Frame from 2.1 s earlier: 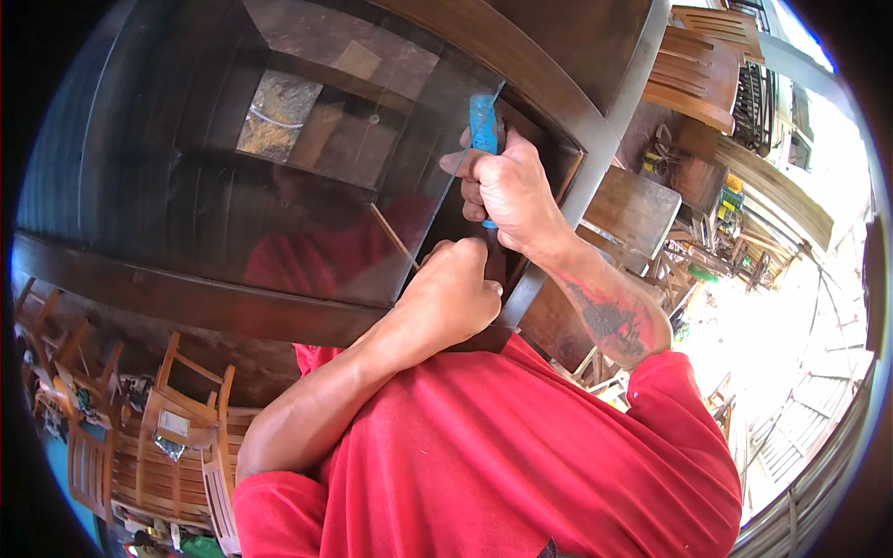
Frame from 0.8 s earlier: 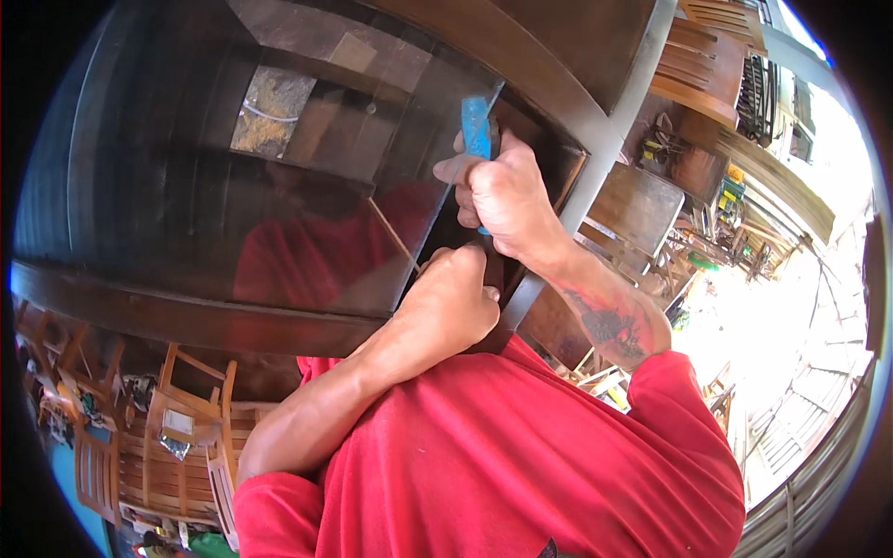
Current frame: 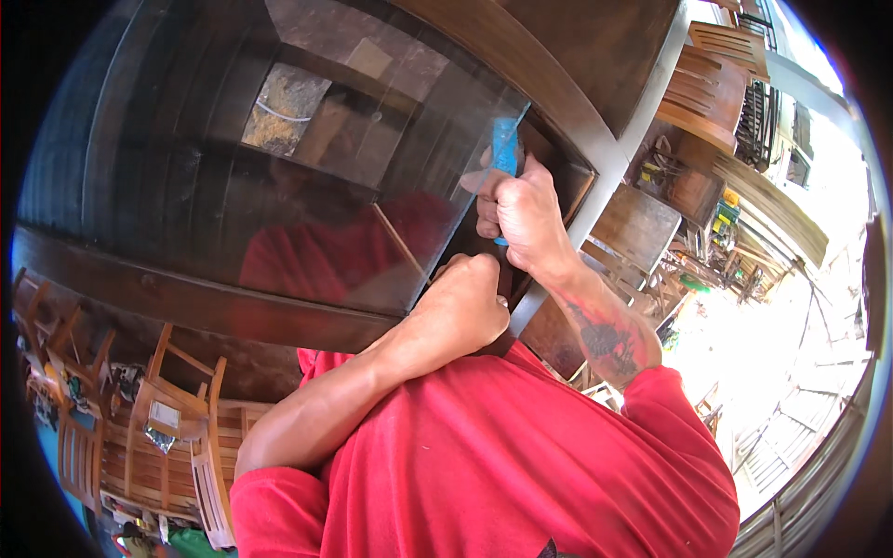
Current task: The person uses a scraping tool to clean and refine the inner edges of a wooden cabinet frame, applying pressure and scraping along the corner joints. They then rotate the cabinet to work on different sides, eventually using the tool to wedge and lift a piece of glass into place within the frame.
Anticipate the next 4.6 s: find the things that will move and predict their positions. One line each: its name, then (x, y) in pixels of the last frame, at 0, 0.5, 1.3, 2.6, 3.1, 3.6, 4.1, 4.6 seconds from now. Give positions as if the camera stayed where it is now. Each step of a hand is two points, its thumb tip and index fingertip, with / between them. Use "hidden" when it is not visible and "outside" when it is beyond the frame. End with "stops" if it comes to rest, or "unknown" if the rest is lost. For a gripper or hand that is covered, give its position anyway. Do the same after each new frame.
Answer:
chisel with blue and black handle: (504, 167) (522, 184) (512, 181) (503, 175) (518, 185) (493, 174) (508, 181) (511, 180)
right hand: (470, 185)/(486, 167) (491, 192)/(500, 172) (486, 189)/(492, 174) (480, 192)/(484, 171) (488, 188)/(501, 176) (458, 186)/(476, 170) (470, 187)/(482, 166) (490, 187)/(490, 166)

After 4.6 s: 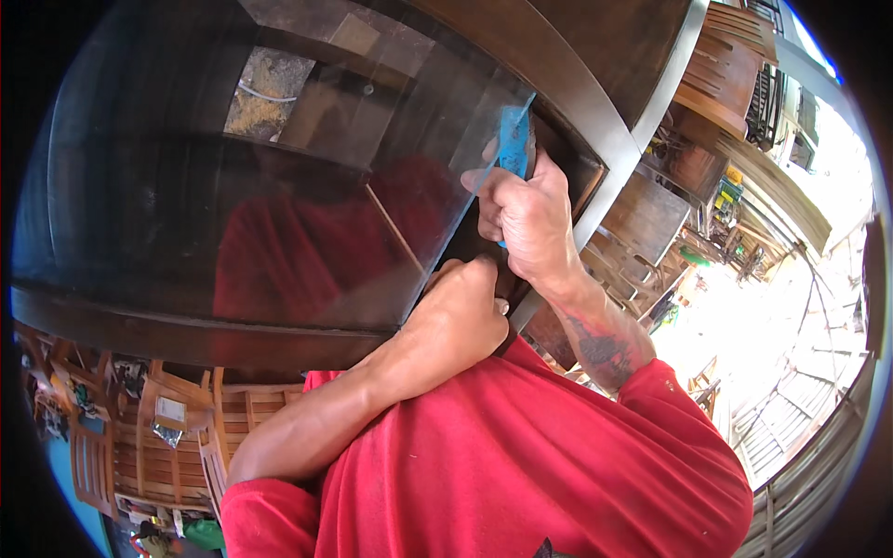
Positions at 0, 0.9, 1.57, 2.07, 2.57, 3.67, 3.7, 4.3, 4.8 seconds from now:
chisel with blue and black handle: (511, 170) (533, 176) (546, 171) (535, 167) (522, 170) (534, 166) (532, 166) (528, 167) (623, 216)
left hand: (500, 303)/(487, 293) (490, 296)/(484, 288) (499, 305)/(500, 293) (495, 297)/(494, 285) (492, 299)/(491, 287) (498, 298)/(491, 288) (498, 300)/(491, 290) (499, 301)/(492, 291) (435, 372)/(461, 327)
right hand: (488, 180)/(487, 155) (491, 177)/(505, 162) (509, 174)/(522, 156) (498, 171)/(508, 156) (491, 181)/(499, 159) (495, 172)/(506, 154) (493, 172)/(504, 153) (492, 172)/(500, 160) (634, 143)/(644, 135)

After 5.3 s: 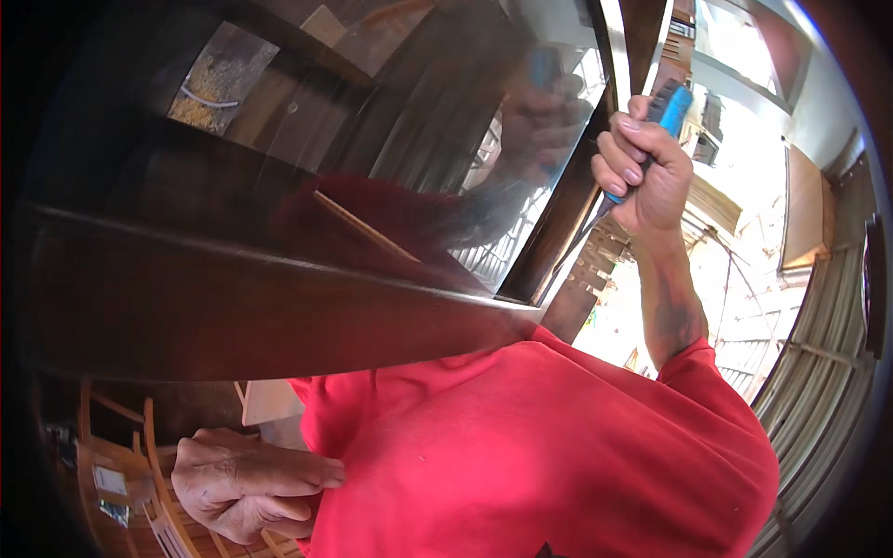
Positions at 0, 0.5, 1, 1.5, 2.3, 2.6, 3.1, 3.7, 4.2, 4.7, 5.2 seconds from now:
chisel with blue and black handle: (635, 170) (644, 169) (647, 163) (636, 167) (611, 178) (625, 180) (613, 172) (613, 172) (631, 173) (554, 156) (524, 153)
left hand: (288, 480)/(302, 484) (219, 487)/(228, 485) (209, 474)/(218, 475) (191, 486)/(206, 472) (156, 448)/(182, 430) (155, 405)/(180, 388) (150, 358)/(176, 339) (152, 324)/(183, 299) (550, 435)/(485, 396) (541, 271)/(522, 265) (526, 265)/(509, 257)
right hand: (630, 117)/(639, 116) (633, 120)/(641, 114) (632, 129)/(642, 127) (617, 139)/(626, 135) (587, 168)/(591, 159) (592, 171)/(597, 161) (579, 169)/(589, 162) (576, 169)/(589, 161) (612, 139)/(611, 146) (559, 141)/(557, 147) (542, 137)/(528, 133)

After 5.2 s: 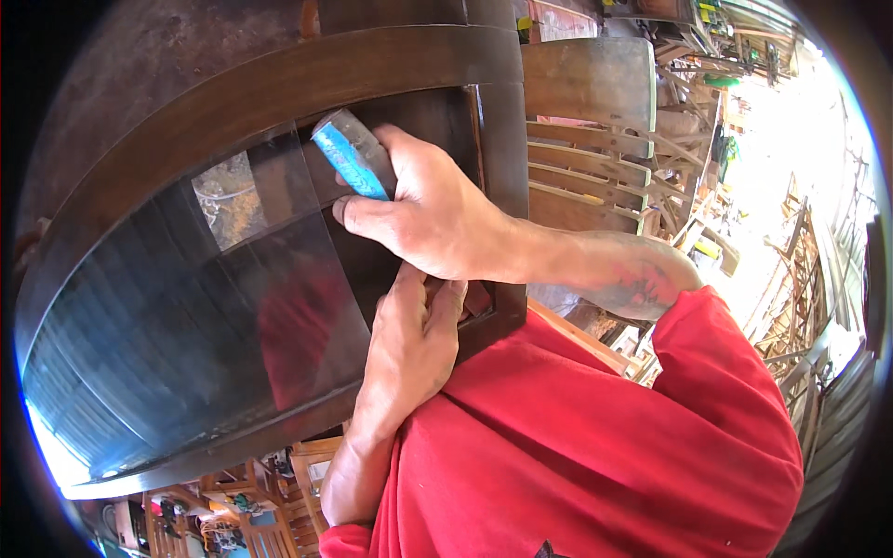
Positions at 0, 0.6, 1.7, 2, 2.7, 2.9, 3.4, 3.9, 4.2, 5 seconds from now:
chisel with blue and black handle: (377, 195) (377, 198) (410, 182) (378, 190) (394, 180) (401, 177) (391, 182) (374, 182) (380, 180) (382, 182)
right hand: (344, 213)/(359, 182) (349, 217)/(355, 203) (383, 199)/(394, 181) (358, 212)/(368, 195) (374, 201)/(377, 185) (381, 198)/(385, 180) (367, 203)/(373, 184) (360, 207)/(368, 194) (364, 210)/(369, 187) (361, 203)/(374, 187)

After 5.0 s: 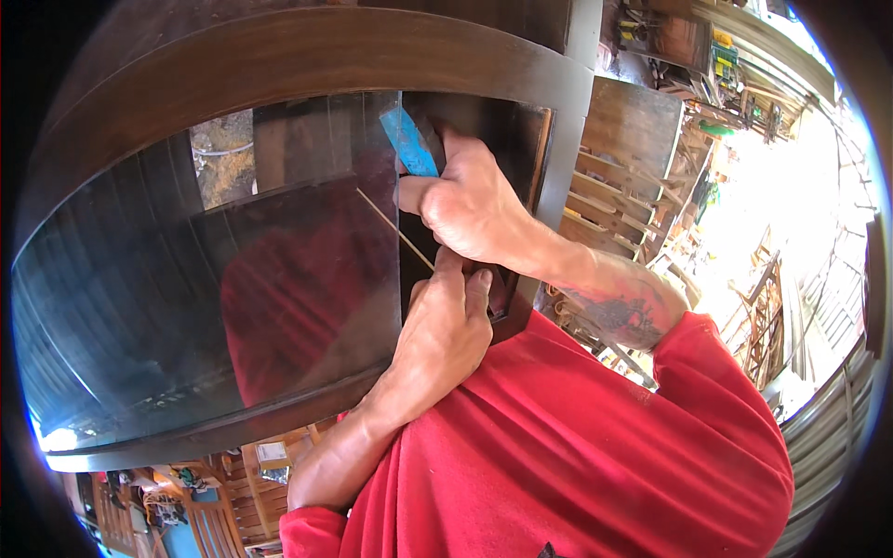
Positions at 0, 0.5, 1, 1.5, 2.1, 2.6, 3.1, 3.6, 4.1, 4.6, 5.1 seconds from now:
chisel with blue and black handle: (426, 172) (442, 172) (454, 178) (429, 168) (457, 180) (425, 172) (428, 176) (421, 179) (426, 184) (458, 188) (479, 196)
left hand: (483, 276)/(470, 256) (484, 276)/(472, 260) (488, 280)/(477, 267) (486, 272)/(474, 251) (490, 281)/(481, 272) (482, 275)/(471, 257) (488, 273)/(474, 258) (483, 273)/(471, 259) (483, 275)/(473, 272) (489, 282)/(481, 276) (493, 292)/(485, 285)
right hand: (408, 188)/(417, 174) (427, 191)/(428, 175) (433, 189)/(443, 168) (408, 190)/(411, 168) (431, 194)/(439, 174) (409, 195)/(410, 175) (407, 199)/(411, 169) (399, 202)/(404, 173) (406, 203)/(411, 178) (430, 199)/(435, 174) (436, 203)/(444, 179)

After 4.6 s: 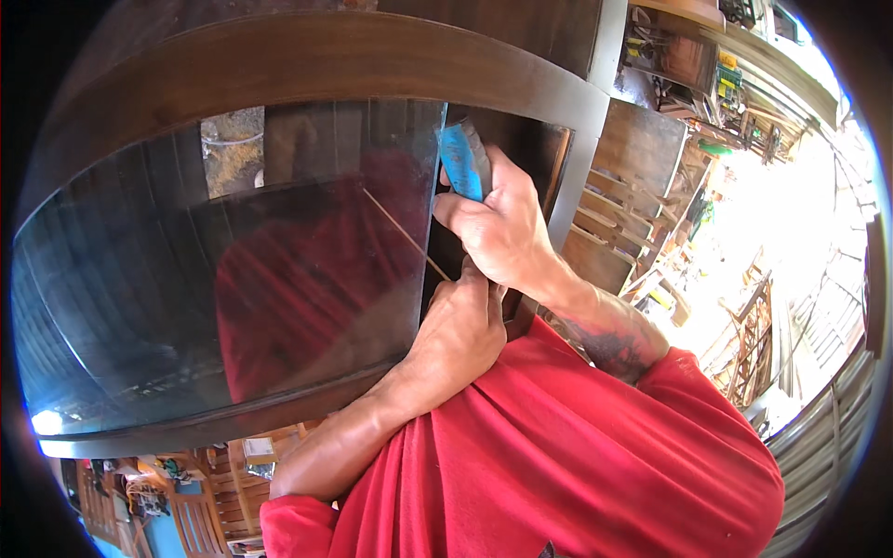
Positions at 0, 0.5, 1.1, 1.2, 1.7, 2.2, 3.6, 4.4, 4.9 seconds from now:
chisel with blue and black handle: (472, 195) (492, 203) (430, 180) (433, 177) (466, 185) (425, 188) (421, 157) (659, 310) (630, 392)
left hand: (495, 286)/(487, 280) (499, 295)/(491, 289) (489, 274)/(480, 258) (489, 272)/(480, 253) (494, 284)/(486, 271) (491, 273)/(479, 252) (457, 258)/(449, 232) (458, 297)/(472, 269) (517, 332)/(530, 297)
right hand: (447, 203)/(452, 180) (454, 208)/(461, 186) (414, 205)/(417, 184) (416, 199)/(419, 180) (442, 201)/(447, 186) (416, 205)/(417, 182) (401, 171)/(426, 158) (688, 302)/(691, 282) (650, 396)/(656, 389)

